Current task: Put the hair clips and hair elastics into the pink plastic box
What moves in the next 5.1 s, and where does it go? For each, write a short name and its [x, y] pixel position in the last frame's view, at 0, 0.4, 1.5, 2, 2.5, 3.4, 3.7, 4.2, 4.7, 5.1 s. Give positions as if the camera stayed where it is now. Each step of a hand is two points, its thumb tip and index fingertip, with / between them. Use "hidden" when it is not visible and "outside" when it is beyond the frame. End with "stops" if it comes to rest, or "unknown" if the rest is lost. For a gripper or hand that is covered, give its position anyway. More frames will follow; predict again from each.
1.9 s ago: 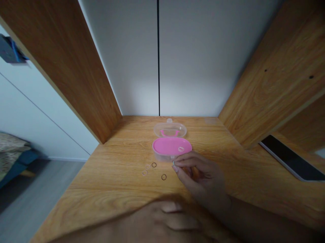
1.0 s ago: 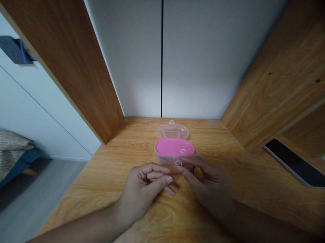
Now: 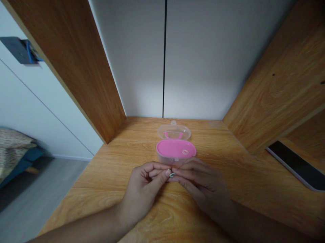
pale blue hair elastic: [172, 175] [171, 176] [167, 164] [173, 173] [175, 171] [173, 175] [174, 174] [173, 172] [169, 165] [160, 152]
pale blue hair elastic: [173, 175] [172, 176] [185, 164] [176, 175] [177, 172] [175, 176] [176, 174] [174, 172] [170, 165] [161, 153]
left hand: [174, 171]/[173, 173] [173, 170]/[172, 172] [169, 166]/[158, 170] [171, 175]/[166, 180] [169, 178]/[169, 180] [173, 176]/[176, 182] [170, 175]/[174, 168] [169, 174]/[174, 171] [165, 166]/[167, 167] [158, 153]/[160, 153]
right hand: [175, 177]/[169, 173] [177, 175]/[170, 174] [183, 167]/[187, 166] [176, 176]/[174, 174] [180, 174]/[175, 172] [177, 177]/[175, 175] [178, 175]/[175, 173] [177, 173]/[171, 170] [183, 166]/[185, 154] [176, 161]/[181, 145]

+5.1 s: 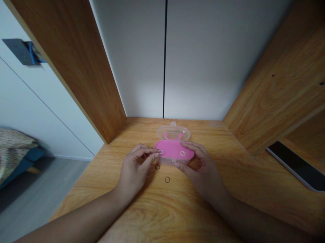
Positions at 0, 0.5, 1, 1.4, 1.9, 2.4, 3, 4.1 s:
black hair elastic: [157, 167] [157, 167] [157, 167] [157, 167] [157, 167] [158, 170] hidden [172, 173]
black hair elastic: [167, 180] [167, 180] [167, 180] [167, 180] [167, 180] [168, 180] [168, 179] [175, 171]
left hand: [158, 153]/[160, 153] [159, 151]/[158, 149] [158, 155]/[161, 148] [151, 160]/[151, 154] [157, 173]/[150, 177] [157, 176]/[156, 178] [161, 183]/[160, 183] [166, 179]/[174, 178]
right hand: [176, 161]/[181, 145] [176, 162]/[180, 147] [182, 157]/[184, 143] [188, 164]/[185, 156] [173, 183]/[167, 183] [173, 182]/[168, 185] [173, 182]/[168, 181] [178, 175]/[175, 175]

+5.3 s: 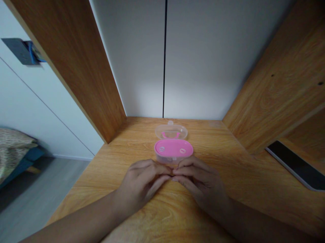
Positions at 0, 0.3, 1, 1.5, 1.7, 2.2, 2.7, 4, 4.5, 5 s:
pink plastic box with clear lid: [174, 149] [174, 149] [174, 149] [174, 149] [174, 149] [174, 149] [174, 149] [179, 158] stops
black hair elastic: hidden hidden [172, 174] [172, 174] [172, 175] [171, 176] [172, 176] [187, 151] [184, 152] [179, 147]
black hair elastic: hidden hidden [173, 174] [173, 175] [173, 175] [172, 176] [173, 176] [188, 151] [184, 152] [180, 147]
left hand: [169, 178]/[171, 175] [168, 178]/[171, 174] [170, 178]/[171, 174] [170, 178]/[172, 174] [170, 179]/[171, 177] [171, 179]/[169, 179] [170, 179]/[170, 178] [168, 173]/[161, 145] [168, 172]/[161, 144] [168, 169]/[160, 145]
right hand: [175, 176]/[172, 176] [174, 176]/[171, 175] [176, 174]/[171, 175] [178, 175]/[172, 176] [179, 176]/[172, 175] [176, 176]/[168, 174] [176, 177]/[174, 177] [185, 153]/[188, 151] [186, 152]/[188, 149] [192, 149]/[191, 147]

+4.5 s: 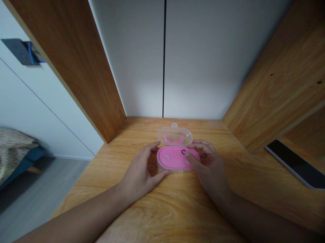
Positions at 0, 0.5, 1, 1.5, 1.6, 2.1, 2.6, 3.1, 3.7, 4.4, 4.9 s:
black hair elastic: [183, 152] [179, 146] stops
black hair elastic: [184, 152] [179, 146] stops
pink hair elastic: hidden hidden hidden hidden hidden hidden hidden hidden [167, 170] [170, 178] [168, 174]
pink hair elastic: hidden hidden hidden hidden hidden [160, 192] hidden hidden [174, 180] [172, 177] [169, 175]
left hand: [168, 171]/[160, 144] [167, 169]/[160, 144] [149, 162]/[153, 148] [150, 168]/[150, 167] [150, 168]/[150, 167] [153, 176]/[154, 176] [151, 176]/[152, 170] [154, 177]/[154, 177] [165, 176]/[168, 177] [165, 183]/[167, 186] [165, 181]/[167, 181]
right hand: [185, 152]/[187, 149] [191, 148]/[190, 146] [195, 154]/[194, 151] [165, 215]/[156, 202] [163, 217]/[156, 201] [166, 202]/[164, 203] [166, 204]/[161, 198] [165, 208]/[164, 209] [177, 180]/[175, 184] [176, 179]/[170, 176] [176, 177]/[168, 176]

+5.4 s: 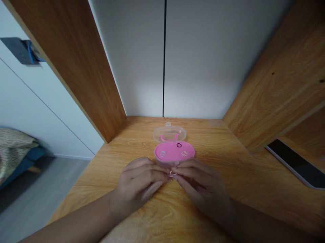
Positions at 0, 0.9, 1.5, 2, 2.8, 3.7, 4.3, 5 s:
pink plastic box with clear lid: [174, 152] [174, 152] [174, 152] [174, 152] [174, 152] [174, 152] [178, 157] [182, 164]
pink hair elastic: [172, 173] [172, 182] [173, 185] [172, 181] [174, 183] [183, 155] [182, 153] [178, 157]
pink hair elastic: [173, 174] [173, 183] [174, 186] [174, 181] [175, 184] [183, 156] [182, 153] [179, 158]
left hand: [167, 182]/[172, 180] [168, 183]/[172, 181] [168, 184]/[171, 185] [169, 184]/[170, 186] [169, 187]/[175, 185] [168, 168]/[158, 145] [170, 173]/[159, 140] [172, 178]/[165, 145]
right hand: [176, 175]/[172, 173] [172, 183]/[170, 182] [174, 183]/[171, 182] [175, 182]/[171, 179] [172, 186]/[171, 183] [186, 157]/[185, 154] [182, 154]/[182, 151] [178, 160]/[179, 154]

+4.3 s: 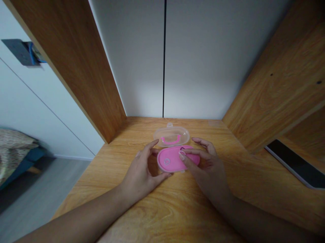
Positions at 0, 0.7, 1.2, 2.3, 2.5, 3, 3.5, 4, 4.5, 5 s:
pink plastic box with clear lid: [178, 158] [182, 165] [174, 153] [172, 154] [172, 155] [171, 156] [170, 156] [170, 157] stops
pink hair elastic: [182, 153] [178, 158] [170, 148] hidden hidden hidden hidden hidden hidden hidden
pink hair elastic: [182, 154] [179, 159] [171, 148] hidden hidden hidden hidden hidden hidden hidden
left hand: [170, 174]/[159, 141] [172, 179]/[165, 146] [163, 166]/[157, 141] [165, 167]/[155, 139] [164, 167]/[156, 140] [171, 176]/[157, 141] [169, 169]/[158, 144] [167, 169]/[157, 144] [167, 170]/[161, 144] [167, 170]/[163, 146]
right hand: [182, 154]/[182, 152] [178, 161]/[179, 155] [178, 157]/[188, 134] [174, 165]/[179, 139] [176, 166]/[176, 154] [178, 167]/[176, 155] [176, 170]/[175, 154] [176, 170]/[174, 154] [176, 170]/[175, 155] [176, 171]/[176, 157]

